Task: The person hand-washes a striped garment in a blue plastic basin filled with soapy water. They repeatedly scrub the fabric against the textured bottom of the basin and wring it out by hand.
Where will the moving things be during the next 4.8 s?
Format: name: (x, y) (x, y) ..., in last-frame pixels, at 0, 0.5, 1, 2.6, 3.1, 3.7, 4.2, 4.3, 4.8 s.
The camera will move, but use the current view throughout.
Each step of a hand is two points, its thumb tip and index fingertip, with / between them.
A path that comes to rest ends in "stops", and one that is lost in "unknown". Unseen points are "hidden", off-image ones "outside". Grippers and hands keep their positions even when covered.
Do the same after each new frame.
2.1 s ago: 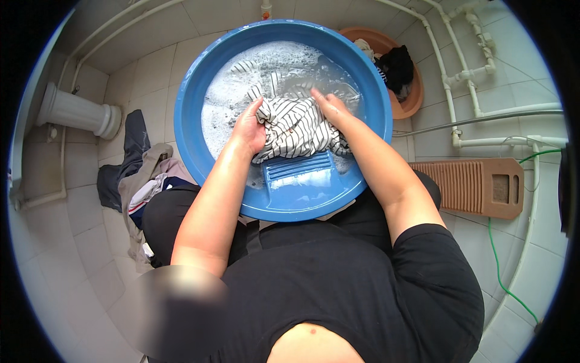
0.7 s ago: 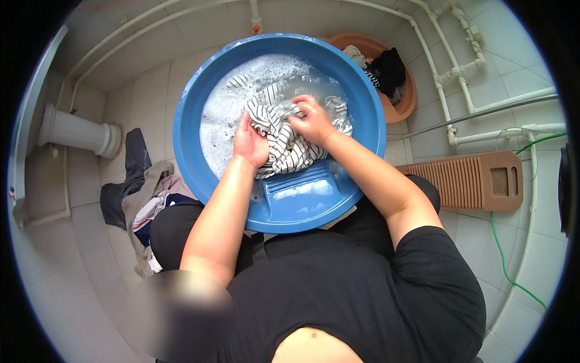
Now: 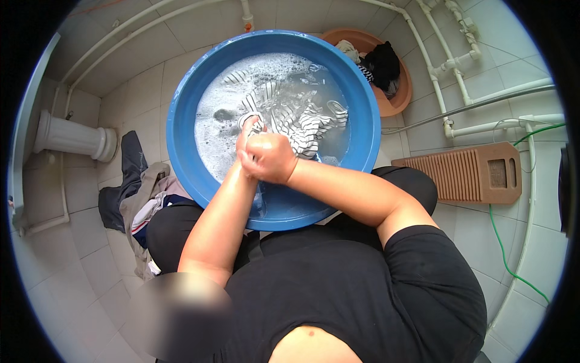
black-and-white striped garment: (292, 127) (287, 132) (292, 125) (291, 134) (286, 131) (290, 127) (287, 139) (284, 141) (287, 136)
left hand: (251, 119)/(262, 123) (245, 115)/(258, 109) (247, 112)/(263, 115) (256, 113)/(272, 112) (250, 118)/(252, 110) (243, 109)/(263, 109) (258, 118)/(270, 115) (257, 113)/(257, 108) (266, 120)/(256, 117)
right hand: (245, 149)/(251, 150) (298, 110)/(310, 108) (248, 169)/(253, 158) (263, 122)/(272, 115) (299, 85)/(311, 77) (244, 159)/(249, 153) (267, 108)/(277, 121) (267, 108)/(279, 116) (287, 102)/(298, 91)

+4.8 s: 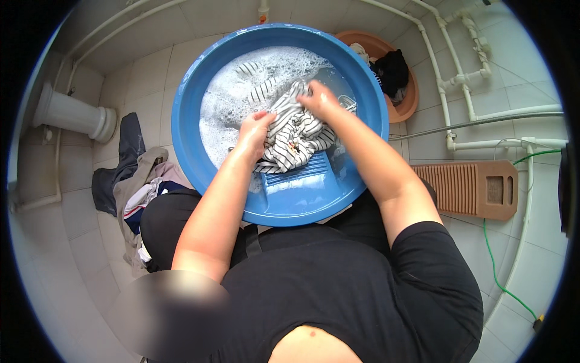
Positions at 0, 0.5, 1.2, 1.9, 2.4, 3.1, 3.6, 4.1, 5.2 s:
black-and-white striped garment: (294, 132) (291, 132) (298, 128) (297, 123) (304, 123) (289, 132) (301, 116) (287, 131) (286, 128)
left hand: (274, 113)/(264, 110) (254, 104)/(265, 103) (255, 113)/(270, 110) (246, 102)/(265, 99) (259, 111)/(270, 110) (265, 108)/(256, 106) (251, 104)/(269, 110) (250, 106)/(245, 110) (244, 96)/(259, 95)
right hand: (297, 97)/(308, 88) (258, 127)/(264, 123) (259, 111)/(270, 115) (250, 139)/(255, 132) (241, 149)/(253, 152) (282, 102)/(286, 91) (247, 134)/(255, 131) (284, 97)/(295, 95) (269, 95)/(273, 98)

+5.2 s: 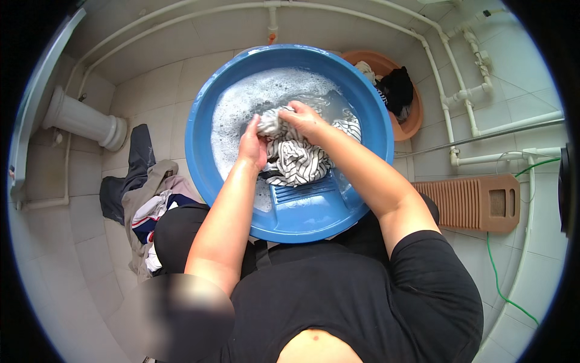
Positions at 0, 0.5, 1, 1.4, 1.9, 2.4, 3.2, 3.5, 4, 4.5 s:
black-and-white striped garment: (295, 148) (303, 152) (296, 145) (293, 141) (308, 137) (300, 133) (284, 119) (280, 122) (287, 150) (280, 147)
left hand: (255, 116)/(269, 116) (264, 119)/(279, 117) (246, 112)/(252, 110) (288, 145)/(267, 125) (272, 148)/(266, 128) (281, 157)/(272, 131) (256, 135)/(249, 129) (241, 144)/(240, 142) (299, 106)/(299, 111) (264, 134)/(271, 136)
right hand: (279, 115)/(282, 118) (275, 120)/(279, 123) (285, 91)/(293, 97) (305, 116)/(322, 115) (345, 88)/(341, 87) (350, 103)/(353, 90) (310, 118)/(321, 110) (309, 118)/(327, 102) (299, 141)/(295, 140) (313, 124)/(305, 122)

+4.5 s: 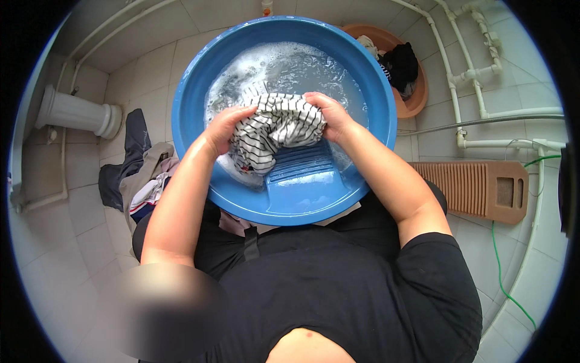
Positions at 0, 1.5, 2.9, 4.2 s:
black-and-white striped garment: (274, 123) (280, 136) (298, 117) (311, 104)
left hand: (255, 109)/(264, 110) (281, 119)/(276, 113) (246, 129)/(239, 118) (317, 75)/(322, 78)
right hand: (310, 97)/(302, 96) (288, 119)/(297, 117) (349, 74)/(339, 79) (328, 126)/(319, 94)

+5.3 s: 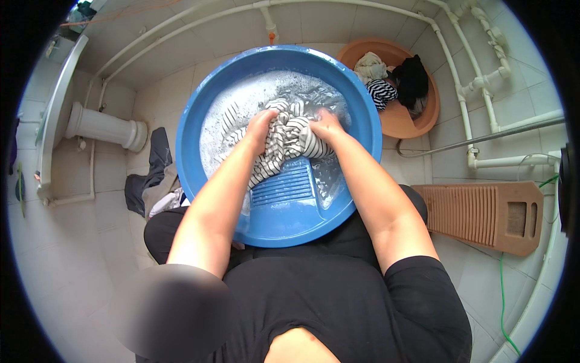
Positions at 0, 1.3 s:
left hand: (276, 113)/(283, 113) (260, 122)/(277, 118)

